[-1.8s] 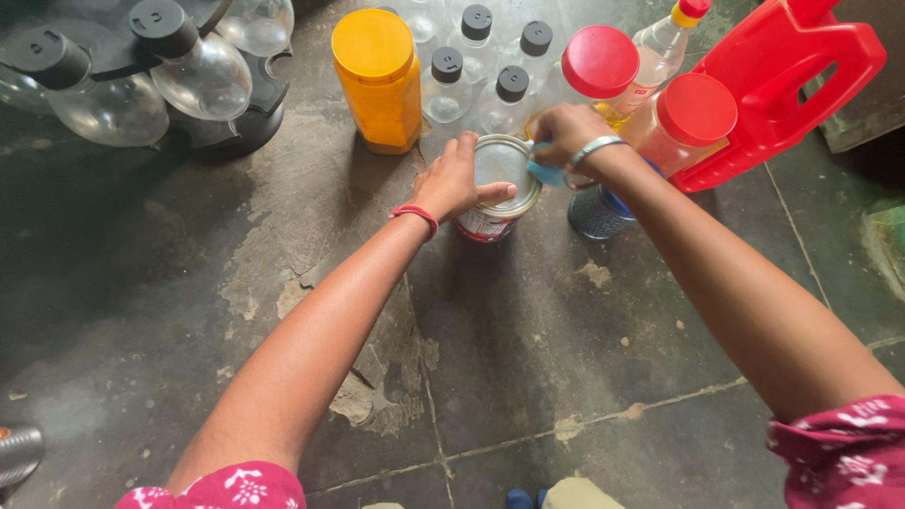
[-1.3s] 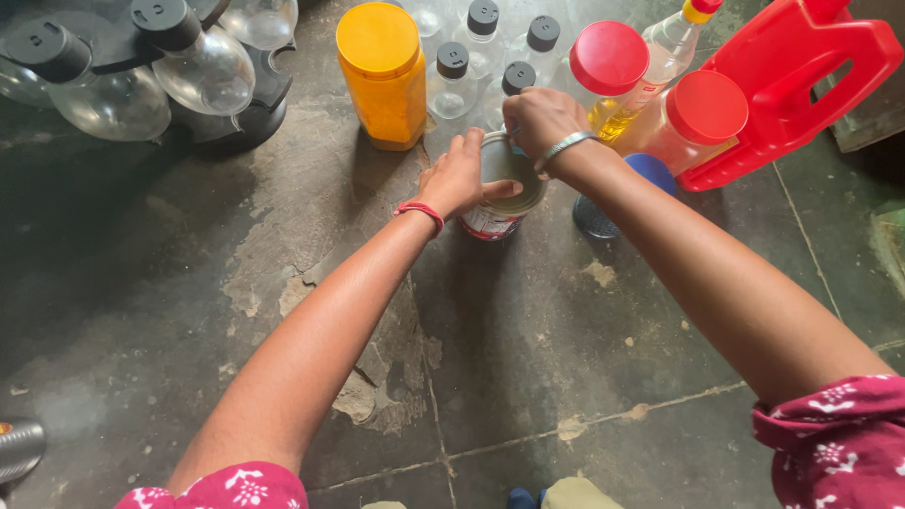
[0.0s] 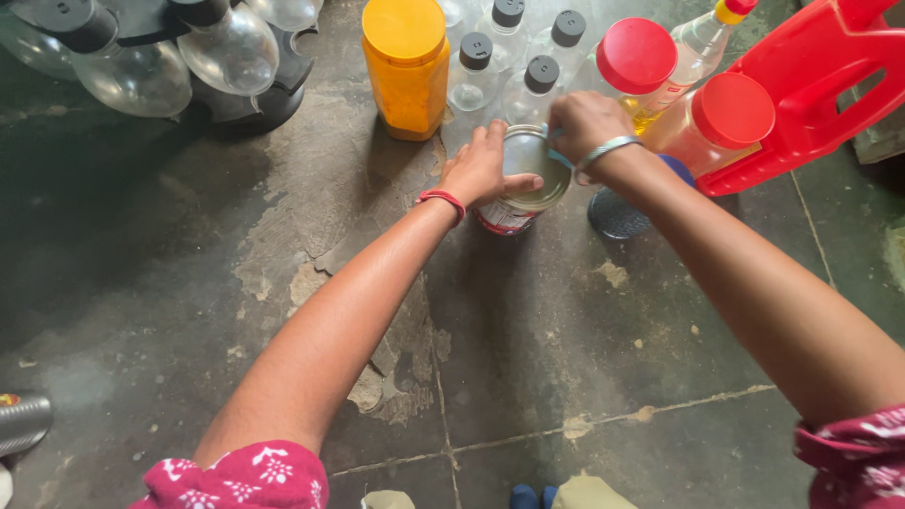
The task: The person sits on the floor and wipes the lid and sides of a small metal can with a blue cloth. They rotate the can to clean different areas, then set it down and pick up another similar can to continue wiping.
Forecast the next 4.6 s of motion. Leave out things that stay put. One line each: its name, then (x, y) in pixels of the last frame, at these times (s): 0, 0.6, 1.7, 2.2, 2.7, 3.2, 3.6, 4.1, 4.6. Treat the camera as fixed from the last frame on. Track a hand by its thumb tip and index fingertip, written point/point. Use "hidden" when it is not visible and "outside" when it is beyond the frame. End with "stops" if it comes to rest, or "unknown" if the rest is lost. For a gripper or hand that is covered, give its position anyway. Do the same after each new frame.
blue cloth: (559, 156) (560, 157) (572, 168) (574, 177) (570, 167) (554, 156) (551, 150) (551, 152) (540, 147)
left hand: (540, 189)/(500, 122) (540, 190)/(504, 124) (527, 179)/(499, 142) stops
right hand: (558, 139)/(553, 133) (560, 139)/(558, 136) (566, 155)/(568, 143) (572, 162)/(573, 152) (567, 153)/(565, 144) (553, 138)/(550, 130) (548, 131)/(545, 126) (550, 136)/(546, 131) (533, 135)/(534, 125)

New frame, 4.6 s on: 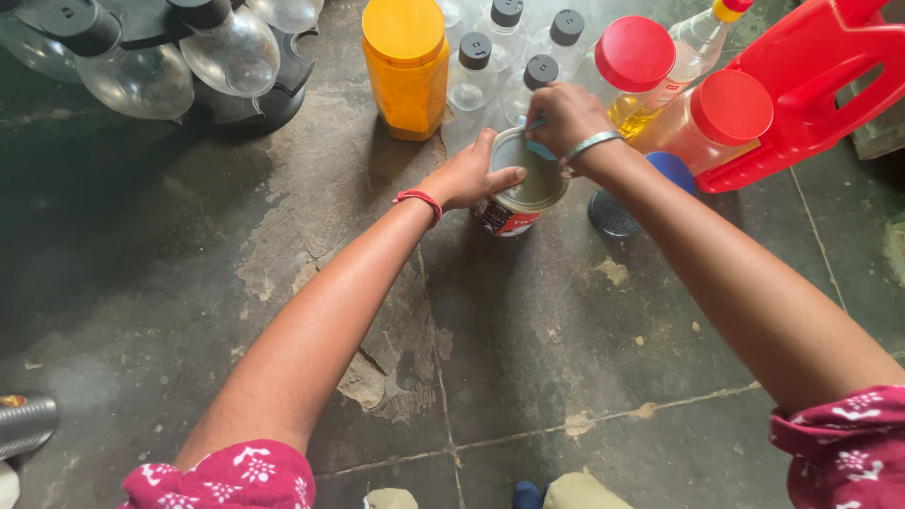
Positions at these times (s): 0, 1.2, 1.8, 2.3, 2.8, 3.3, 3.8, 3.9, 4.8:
small metal can with red label: (519, 181) (516, 182) (518, 182) (509, 187) (509, 186) (511, 180) (522, 179) (530, 162) (503, 181)
blue cloth: (539, 146) (564, 179) (553, 155) (551, 152) (540, 140) (521, 182) (573, 154) (560, 134) (529, 150)
left hand: (522, 174)/(495, 145) (517, 165)/(497, 142) (518, 163)/(497, 141) (505, 175)/(506, 137) (504, 173)/(495, 123) (509, 170)/(489, 130) (548, 206)/(525, 114) (550, 193)/(507, 105) (500, 224)/(477, 134)
right hand: (531, 134)/(532, 124) (558, 175)/(558, 165) (560, 163)/(545, 146) (538, 167)/(547, 138) (529, 157)/(543, 127) (537, 217)/(521, 188) (585, 134)/(574, 121) (570, 120)/(564, 108) (526, 173)/(526, 139)

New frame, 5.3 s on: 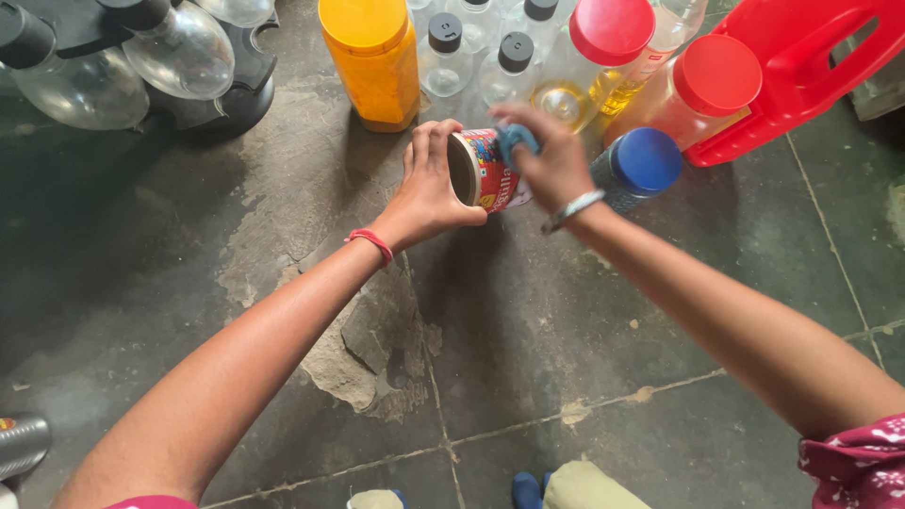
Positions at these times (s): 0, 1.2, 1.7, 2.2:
blue cloth: (516, 141) (519, 126) (467, 123) (488, 125)
left hand: (483, 215)/(457, 122) (486, 205)/(425, 136) (499, 187)/(444, 105) (483, 217)/(448, 119)
right hand: (518, 147)/(498, 107) (532, 143)/(519, 125) (490, 127)/(482, 100) (505, 122)/(485, 106)

